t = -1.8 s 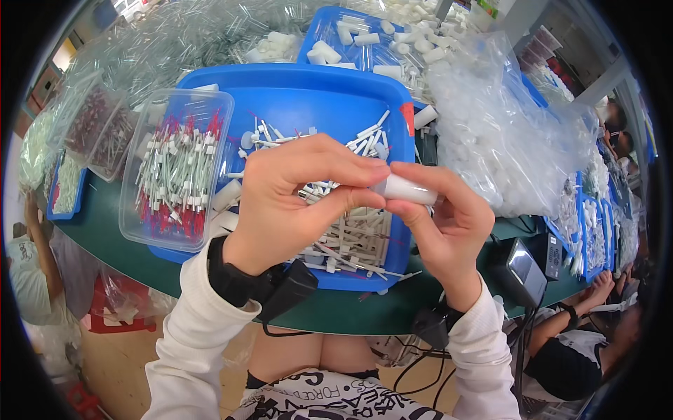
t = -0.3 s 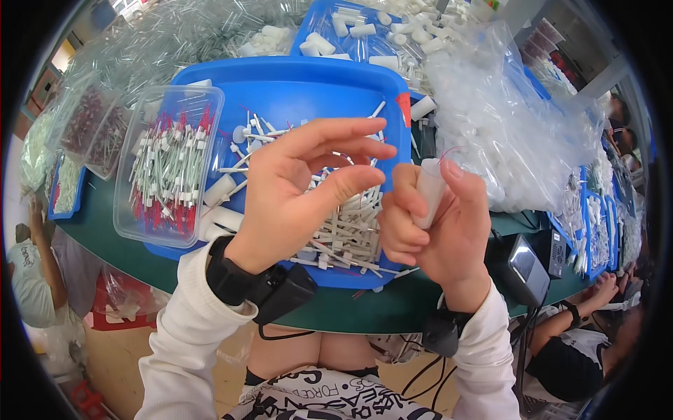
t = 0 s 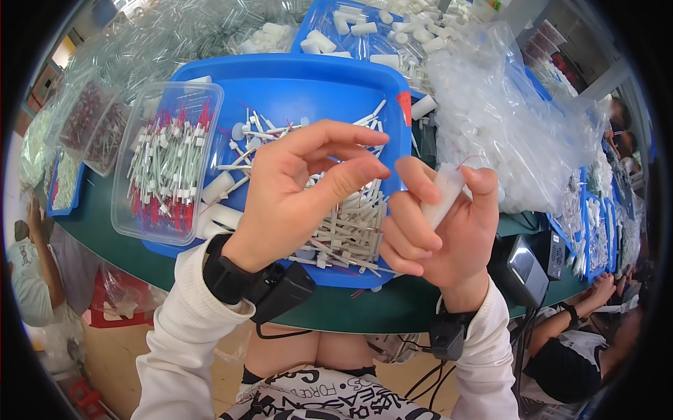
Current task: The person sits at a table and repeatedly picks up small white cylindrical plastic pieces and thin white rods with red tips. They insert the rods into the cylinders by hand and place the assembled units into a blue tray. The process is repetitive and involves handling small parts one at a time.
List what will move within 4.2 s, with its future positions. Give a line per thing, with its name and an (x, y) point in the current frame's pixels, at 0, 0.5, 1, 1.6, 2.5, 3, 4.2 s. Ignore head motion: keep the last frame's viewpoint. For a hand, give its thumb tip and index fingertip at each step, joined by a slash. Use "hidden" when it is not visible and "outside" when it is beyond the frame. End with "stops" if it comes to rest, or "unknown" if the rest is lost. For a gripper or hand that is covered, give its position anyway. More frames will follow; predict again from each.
white cylinder in clear capped casing with red wire: (443, 196) (445, 200) (442, 201) (392, 207) (401, 216) (410, 201) (225, 305)
left hand: (370, 168)/(377, 138) (367, 156)/(379, 152) (369, 160)/(380, 159) (383, 226)/(398, 186) (394, 217)/(404, 197) (400, 230)/(395, 181) (221, 302)/(219, 299)
right hand: (467, 157)/(444, 206) (449, 176)/(449, 220) (456, 175)/(435, 222) (454, 170)/(358, 196) (424, 177)/(381, 243) (440, 163)/(403, 237) (254, 360)/(269, 335)

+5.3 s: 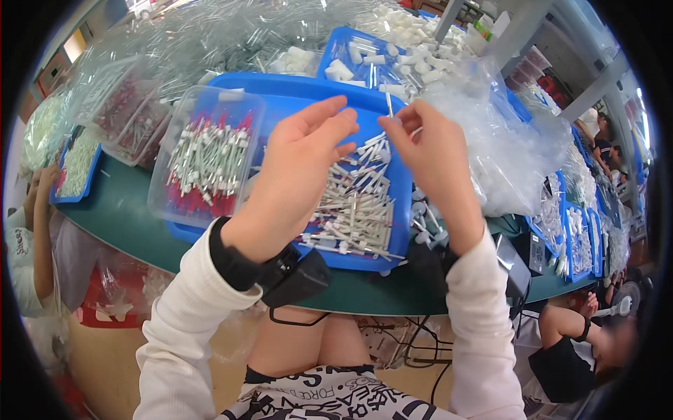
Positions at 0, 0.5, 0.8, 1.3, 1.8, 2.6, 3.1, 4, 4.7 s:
thin white rod with round cap and red wire: (390, 107) (375, 120) (356, 120) (368, 122) (384, 129) (393, 142) (403, 163) (411, 180) (382, 157)
white cylinder: (391, 89) (391, 89) (391, 89) hidden hidden (439, 153) (445, 173) (425, 176) (399, 164)
left hand: (353, 110)/(357, 107) (370, 130)/(380, 131) (360, 135)/(367, 125) (365, 137)/(369, 131) (367, 138)/(368, 122) (375, 152)/(377, 127) (377, 164)/(385, 145) (386, 180)/(396, 154) (390, 169)/(395, 150)
right hand: (386, 130)/(402, 128) (419, 75)/(426, 73) (397, 76)/(409, 78) (390, 85)/(394, 82) (403, 98)/(409, 88) (440, 160)/(441, 141) (440, 191)/(449, 167) (431, 193)/(436, 168) (440, 175)/(437, 149)

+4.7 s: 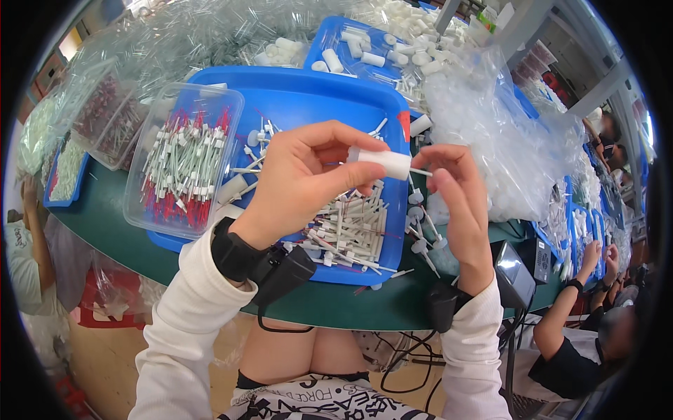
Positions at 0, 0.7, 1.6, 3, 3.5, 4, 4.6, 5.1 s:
thin white rod with round cap and red wire: (363, 156) (356, 164) (379, 171) (386, 165) (380, 171) (385, 167) (388, 164) (419, 181)
white cylinder: (384, 164) (381, 172) (401, 177) (408, 174) (401, 179) (409, 176) (409, 178) (413, 202)
clear plastic casing: hidden (415, 178) (404, 178) (410, 175) (403, 180) (411, 177) (411, 178) (413, 204)
left hand: (372, 170)/(379, 148) (374, 178)/(379, 160) (367, 179)/(376, 160) (378, 179)/(386, 146) (362, 184)/(380, 158) (372, 185)/(379, 158) (375, 183)/(381, 142) (400, 198)/(409, 168)
right hand: (432, 176)/(430, 145) (397, 193)/(409, 161) (392, 188)/(395, 170) (396, 189)/(403, 156) (397, 188)/(402, 160) (399, 190)/(404, 158) (403, 190)/(412, 159) (434, 167)/(399, 207)

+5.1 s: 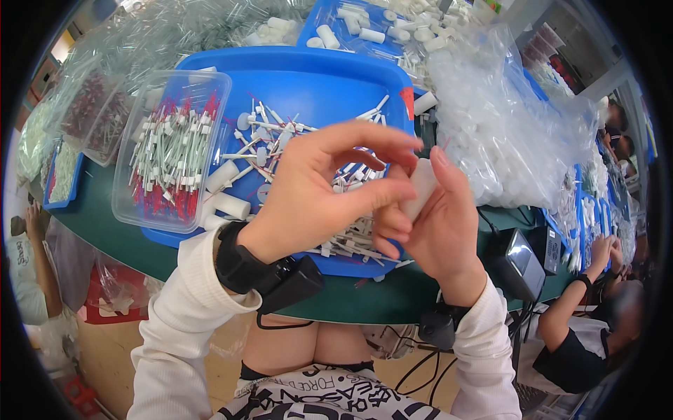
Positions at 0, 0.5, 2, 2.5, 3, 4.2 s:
thin white rod with round cap and red wire: (426, 165) (441, 175) (404, 190) (408, 182) (408, 195) (195, 230)
white cylinder: (419, 188) (432, 196) (404, 218) (408, 207) (410, 221) (234, 236)
clear plastic casing: (419, 190) (431, 198) (404, 221) (408, 210) (410, 224) (238, 237)
left hand: (404, 183)/(414, 149) (389, 175)/(399, 148) (402, 210)/(424, 190) (405, 213)/(414, 183) (398, 217)/(425, 183) (217, 271)/(202, 212)
right hand: (442, 149)/(403, 194) (460, 143)/(435, 200) (433, 152)/(365, 196) (422, 163)/(399, 230) (451, 162)/(363, 186) (426, 172)/(393, 151)

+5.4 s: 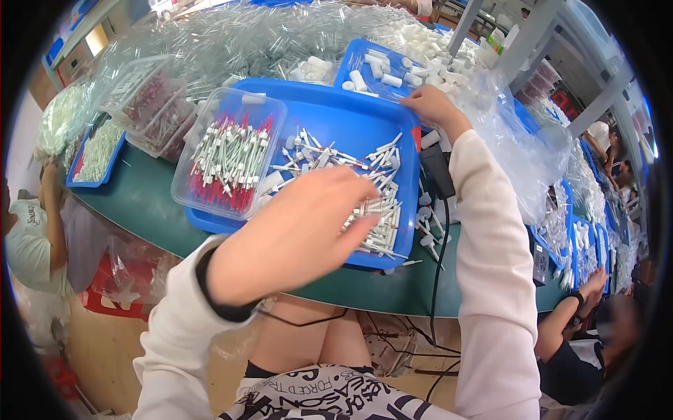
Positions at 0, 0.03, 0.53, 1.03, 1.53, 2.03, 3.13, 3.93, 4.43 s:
thin white rod with round cap and red wire: hidden hidden hidden (363, 132) (358, 137) (354, 146) (391, 166) (404, 159) (396, 153)
white cylinder: (357, 81) (357, 81) (357, 81) (357, 81) (357, 81) (394, 67) (421, 180) stops
thin white rod with red tip: hidden hidden hidden (343, 113) (333, 129) hidden (366, 159) hidden hidden
left hand: (359, 237)/(364, 214) (368, 207)/(370, 183) (343, 166)/(352, 156) (359, 124)/(363, 115) (353, 138)/(350, 125) (346, 166)/(351, 142) (376, 163)/(374, 137) (384, 165)/(386, 133) (375, 150)/(374, 133)
right hand: (404, 102)/(409, 104) (401, 104)/(407, 107) (410, 109)/(410, 108) (413, 110)/(411, 104) (369, 77)/(375, 66) (390, 75)/(397, 69) (407, 184)/(404, 175) (410, 173)/(403, 169) (424, 176)/(426, 165)

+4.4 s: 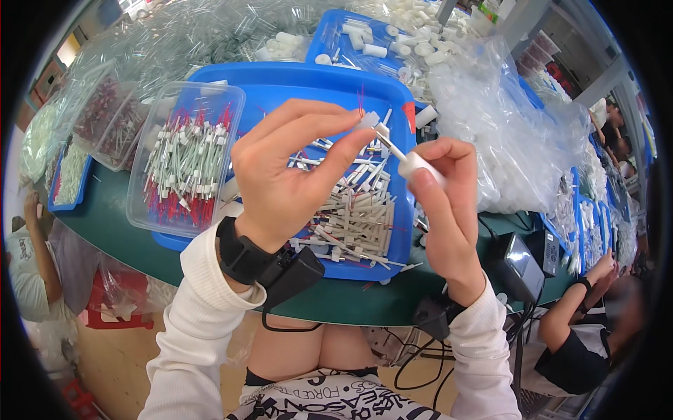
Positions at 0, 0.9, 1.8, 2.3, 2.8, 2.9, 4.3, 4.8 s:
thin white rod with round cap and red wire: (386, 141) (383, 138) (394, 145) (309, 94) (329, 117) (328, 131) (358, 158) (387, 159)
white cylinder: (422, 172) (404, 168) (413, 157) (332, 93) (356, 113) (356, 129) (381, 166) (414, 166)
clear plastic casing: hidden hidden hidden hidden hidden (428, 94) (408, 173) (416, 167)
left hand: (359, 138)/(354, 117) (356, 145)/(359, 120) (376, 164)/(384, 141) (329, 104)/(312, 81) (357, 129)/(353, 96) (357, 139)/(360, 112) (376, 166)/(382, 151) (376, 173)/(384, 148)
right hand: (425, 169)/(426, 153) (413, 173)/(412, 145) (400, 173)/(414, 146) (371, 40)/(370, 30) (386, 30)/(399, 25) (422, 99)/(421, 86) (395, 187)/(399, 155) (410, 177)/(419, 147)

